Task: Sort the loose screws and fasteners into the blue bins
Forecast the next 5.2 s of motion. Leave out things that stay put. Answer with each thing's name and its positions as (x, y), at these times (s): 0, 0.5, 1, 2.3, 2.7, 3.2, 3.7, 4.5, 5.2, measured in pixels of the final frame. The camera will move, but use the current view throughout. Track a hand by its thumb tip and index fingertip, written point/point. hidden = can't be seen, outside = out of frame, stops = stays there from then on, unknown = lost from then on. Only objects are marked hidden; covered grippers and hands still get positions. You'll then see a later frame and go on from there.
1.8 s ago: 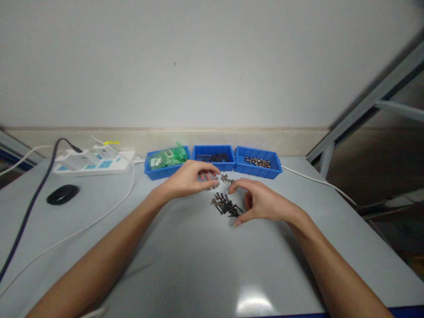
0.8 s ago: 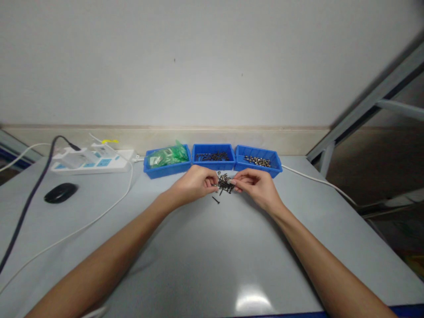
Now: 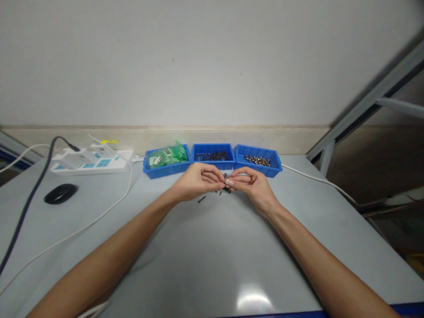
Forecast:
left hand: (227, 187)/(225, 183) (210, 169)/(215, 168) (217, 192)/(218, 197) (214, 154)/(213, 148) (217, 182)/(221, 183) (216, 185)/(220, 186) (220, 187)/(224, 188) (215, 187)/(221, 185) (217, 193)/(218, 192)
right hand: (227, 182)/(232, 177) (230, 177)/(233, 171) (235, 174)/(236, 171) (241, 189)/(232, 186) (240, 192)/(232, 188) (240, 192)/(231, 191) (239, 183)/(230, 178) (231, 178)/(231, 174) (232, 168)/(230, 167)

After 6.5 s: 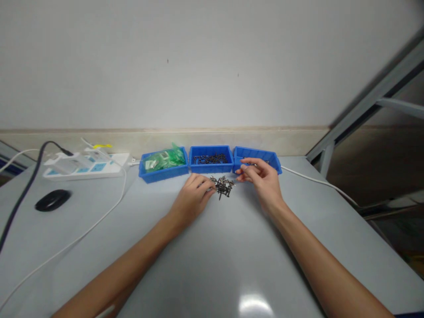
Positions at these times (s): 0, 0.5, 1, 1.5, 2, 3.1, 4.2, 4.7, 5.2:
left hand: (215, 190)/(216, 190) (215, 190)/(213, 187) (211, 197)/(212, 197) (212, 193)/(213, 193) (215, 191)/(213, 187) (211, 191)/(216, 189) (221, 218)/(223, 214) (213, 198)/(217, 198) (215, 199)/(218, 200)
right hand: (241, 165)/(241, 162) (220, 193)/(217, 187) (245, 163)/(248, 156) (224, 186)/(222, 182) (222, 189)/(219, 187) (226, 191)/(223, 186) (229, 182)/(228, 178) (235, 198)/(229, 194) (235, 202)/(232, 204)

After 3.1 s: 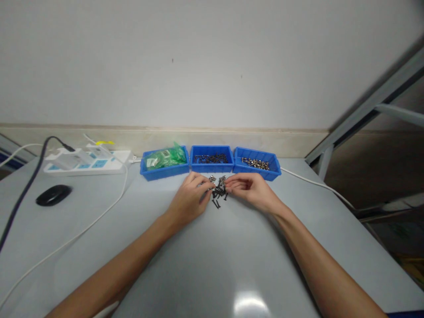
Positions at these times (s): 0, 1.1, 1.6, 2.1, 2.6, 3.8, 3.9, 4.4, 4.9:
left hand: (211, 190)/(217, 188) (220, 217)/(223, 212) (213, 197)/(217, 197) stops
right hand: (227, 191)/(224, 185) (229, 182)/(228, 178) (234, 197)/(228, 194) (235, 201)/(232, 204) (228, 189)/(227, 187) (235, 209)/(237, 204) (236, 215)/(235, 209) (244, 213)/(237, 207) (228, 192)/(224, 189)

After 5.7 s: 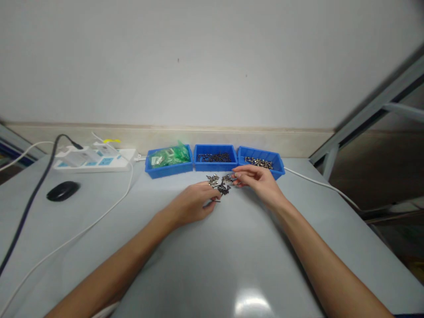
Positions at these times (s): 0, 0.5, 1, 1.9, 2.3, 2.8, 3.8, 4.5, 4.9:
black screw: (217, 201) (219, 190) hidden hidden hidden hidden hidden hidden hidden
left hand: (214, 202)/(219, 203) (215, 193)/(219, 192) (214, 197)/(217, 197) (218, 185)/(208, 183) (218, 186)/(211, 183) (213, 193)/(216, 195) (215, 188)/(216, 184) (211, 188)/(214, 188) (211, 185)/(214, 186)
right hand: (235, 175)/(233, 172) (227, 198)/(220, 190) (235, 169)/(234, 154) (226, 190)/(222, 184) (227, 184)/(224, 180) (229, 174)/(229, 159) (227, 178)/(223, 173) (232, 176)/(229, 168) (229, 181)/(226, 175)

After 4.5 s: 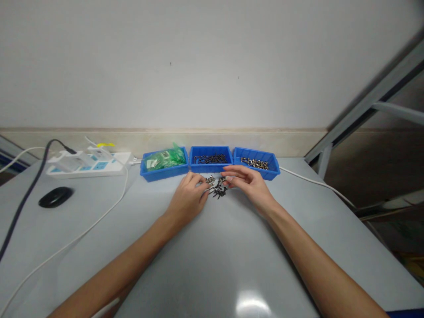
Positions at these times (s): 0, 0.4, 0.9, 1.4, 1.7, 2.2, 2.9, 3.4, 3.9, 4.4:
left hand: (207, 190)/(211, 190) (207, 187)/(210, 188) (212, 190)/(214, 186) (210, 190)/(211, 192) (213, 188)/(214, 188) (207, 195)/(221, 189) (209, 190)/(213, 187) stops
right hand: (227, 178)/(224, 169) (225, 183)/(222, 177) (220, 187)/(218, 184) (225, 178)/(222, 171) (219, 193)/(214, 185) (226, 173)/(223, 153) (225, 184)/(221, 176) (221, 183)/(219, 182) (227, 178)/(224, 172) (218, 191)/(217, 186)

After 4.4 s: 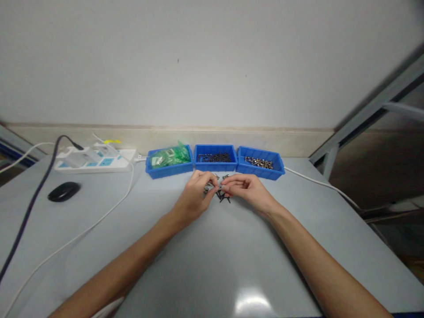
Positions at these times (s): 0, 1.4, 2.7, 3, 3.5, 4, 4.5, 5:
left hand: (216, 188)/(217, 188) (218, 184)/(215, 182) (215, 192)/(217, 194) (213, 190)/(216, 188) (217, 189)/(220, 175) (220, 200)/(231, 195) (218, 199)/(227, 199) (214, 192)/(218, 196)
right hand: (223, 190)/(221, 185) (221, 192)/(220, 184) (230, 177)/(227, 170) (232, 176)/(229, 171) (224, 192)/(220, 185) (230, 171)/(231, 151) (236, 172)/(234, 160) (234, 174)/(231, 166)

